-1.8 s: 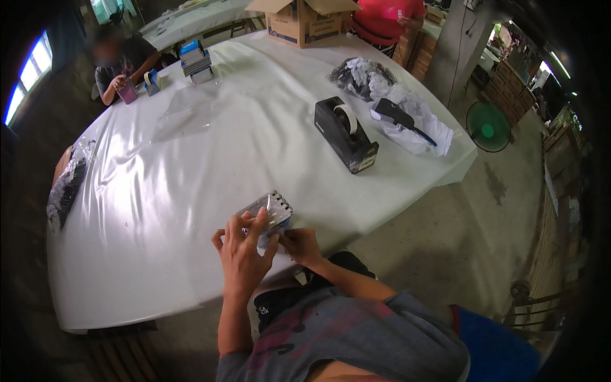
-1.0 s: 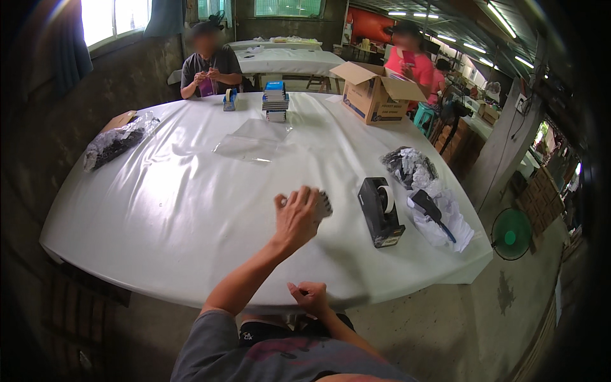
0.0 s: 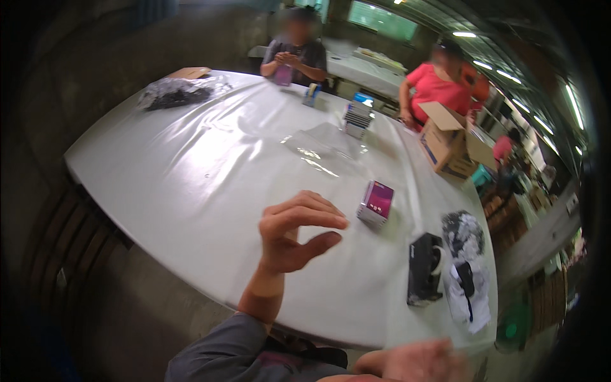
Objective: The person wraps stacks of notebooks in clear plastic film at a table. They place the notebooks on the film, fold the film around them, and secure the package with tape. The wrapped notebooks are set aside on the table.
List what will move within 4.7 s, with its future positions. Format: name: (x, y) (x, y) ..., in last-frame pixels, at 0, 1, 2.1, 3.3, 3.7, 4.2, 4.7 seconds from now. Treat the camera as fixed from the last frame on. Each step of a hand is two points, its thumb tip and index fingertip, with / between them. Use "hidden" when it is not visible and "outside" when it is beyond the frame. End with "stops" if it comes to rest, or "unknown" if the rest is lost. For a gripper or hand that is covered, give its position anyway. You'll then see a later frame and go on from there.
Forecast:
clear plastic film sheet: (323, 151) (323, 151) (323, 151) (343, 226) (333, 237) (326, 231) (330, 236)
left hand: (345, 241)/(342, 223) (371, 246)/(373, 228) (340, 215)/(342, 200) (290, 226)/(297, 226) (335, 248)/(340, 231) (340, 243)/(331, 212) (317, 223)/(300, 202)
right hand: (414, 371)/(419, 335) outside/(425, 364) (433, 368)/(451, 366) (419, 236)/(422, 219) (339, 245)/(351, 232) (339, 225)/(356, 206) (348, 226)/(365, 217)

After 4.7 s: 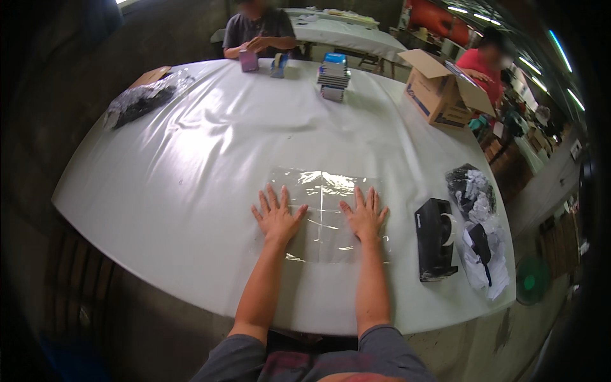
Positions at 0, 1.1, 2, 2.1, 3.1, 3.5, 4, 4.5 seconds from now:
left hand: (305, 206)/(281, 188) (286, 203)/(265, 185) (358, 203)/(357, 179) (358, 204)/(358, 180) (365, 223)/(370, 210) (369, 225)/(376, 206) (364, 236)/(371, 215) (365, 237)/(371, 219)
right hand: (340, 203)/(357, 187) (340, 200)/(366, 189) (365, 186)/(389, 170) (366, 186)/(388, 170) (344, 77)/(352, 67) (349, 81)/(347, 55) (344, 84)/(337, 56) (334, 85)/(327, 58)

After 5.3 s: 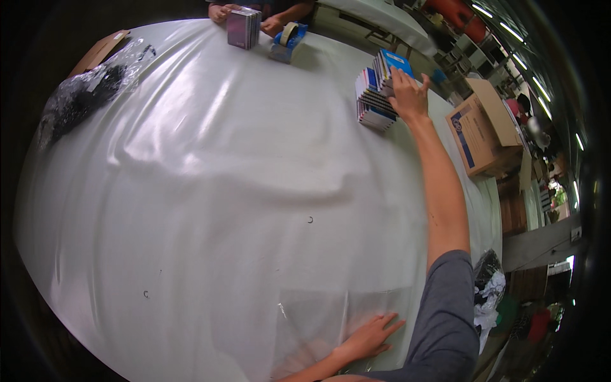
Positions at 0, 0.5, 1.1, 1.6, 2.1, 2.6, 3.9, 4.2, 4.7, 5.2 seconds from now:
blue spiral notebook stack: (392, 71) (394, 74) (457, 242) (424, 373) (383, 359) (363, 365) (353, 358) (359, 360) (363, 358) (381, 338)
left hand: (388, 346)/(401, 320) (383, 349)/(402, 323) (373, 290)/(391, 274) (399, 349)/(418, 305) (359, 355)/(362, 310) (357, 363)/(340, 332) (356, 356)/(335, 334) (359, 356)/(339, 333) (341, 354)/(315, 324) (301, 329)/(289, 316)
right hand: (393, 99)/(394, 68) (399, 99)/(398, 71) (439, 250)/(470, 220) (379, 378)/(442, 350) (354, 355)/(380, 321) (337, 365)/(373, 326) (331, 348)/(355, 324) (338, 349)/(359, 329) (341, 352)/(362, 330) (361, 333)/(386, 305)

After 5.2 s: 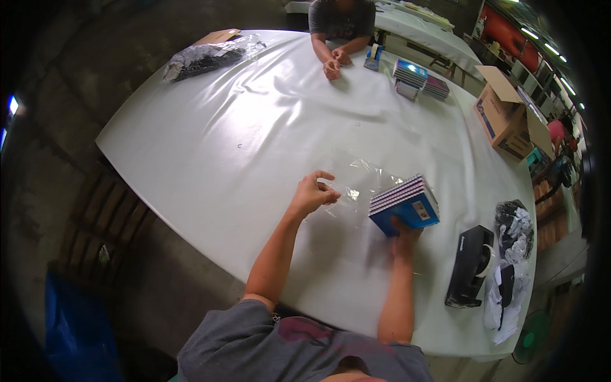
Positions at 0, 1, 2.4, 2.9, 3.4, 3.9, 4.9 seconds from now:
blue spiral notebook stack: (404, 205) (420, 198) (419, 200) (434, 205) (412, 204) (422, 219) (446, 300)
clear plastic film sheet: (353, 224) (353, 224) (389, 176) (385, 62) (380, 187) (374, 187) (361, 194)
clear plastic film sheet: (358, 191) (335, 80) (342, 55) (342, 55) (342, 55) (342, 55) hidden
left hand: (340, 192)/(334, 184) (285, 72)/(272, 80) (356, 184)/(365, 179) (385, 116)/(390, 104) (327, 194)/(329, 169) (368, 235)/(369, 209) (364, 215)/(356, 189)
right hand: (390, 219)/(412, 202) (407, 207)/(422, 195) (414, 208)/(422, 196) (430, 216)/(428, 201) (403, 221)/(409, 193) (420, 230)/(419, 207) (438, 303)/(448, 284)

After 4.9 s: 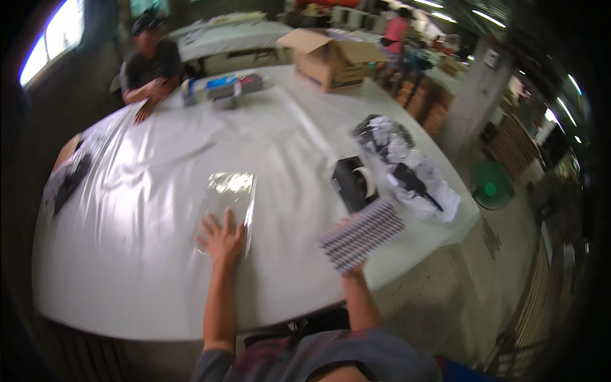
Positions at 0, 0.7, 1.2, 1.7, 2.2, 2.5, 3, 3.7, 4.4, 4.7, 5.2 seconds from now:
blue spiral notebook stack: (362, 236) (390, 295) (378, 300) (367, 301) (303, 262) (261, 249) (254, 255) (258, 262) (268, 255) (286, 231) (255, 246)
clear plastic film sheet: (226, 212) (211, 213) (291, 218) (259, 231) (265, 240) (252, 265) (252, 265) (252, 265) (252, 265) (233, 269) (248, 262)
left hand: (246, 225)/(228, 211) (241, 224)/(220, 208) (318, 259)/(333, 242) (306, 273)/(293, 246) (260, 266)/(241, 243) (250, 289)/(224, 267) (275, 270)/(235, 244) (274, 277)/(245, 254) (247, 276)/(218, 255) (247, 274)/(225, 258) (242, 276)/(221, 261)
right hand: (357, 243)/(352, 224) (394, 286)/(383, 279) (366, 323)/(373, 302) (357, 322)/(365, 305) (292, 288)/(296, 250) (257, 272)/(260, 230) (260, 279)/(264, 235) (265, 275)/(271, 242) (266, 279)/(265, 244) (281, 256)/(281, 228) (252, 257)/(255, 251)

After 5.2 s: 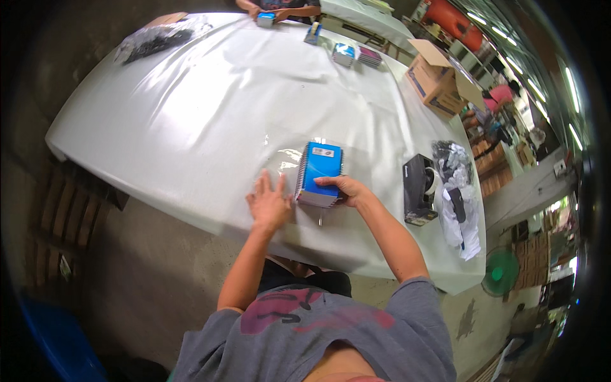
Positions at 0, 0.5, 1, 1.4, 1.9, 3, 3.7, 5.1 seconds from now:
blue spiral notebook stack: (320, 174) (311, 161) (312, 168) stops
clear plastic film sheet: (310, 181) (313, 177) (310, 181) (310, 181) (321, 180) (339, 183) (354, 178) (330, 179)
left hand: (290, 194)/(277, 172) (274, 188)/(259, 168) (275, 178)/(259, 151) (276, 177)/(258, 156) (263, 164)/(249, 148) (291, 174)/(289, 137) (299, 181)/(300, 140) (303, 145)/(294, 119)
right hand: (315, 179)/(314, 179) (307, 174)/(307, 172) (307, 178)/(304, 175) (308, 177)/(305, 176) (307, 179)/(306, 176) (307, 179)/(306, 174) (304, 177)/(304, 175) (307, 171)/(337, 155)

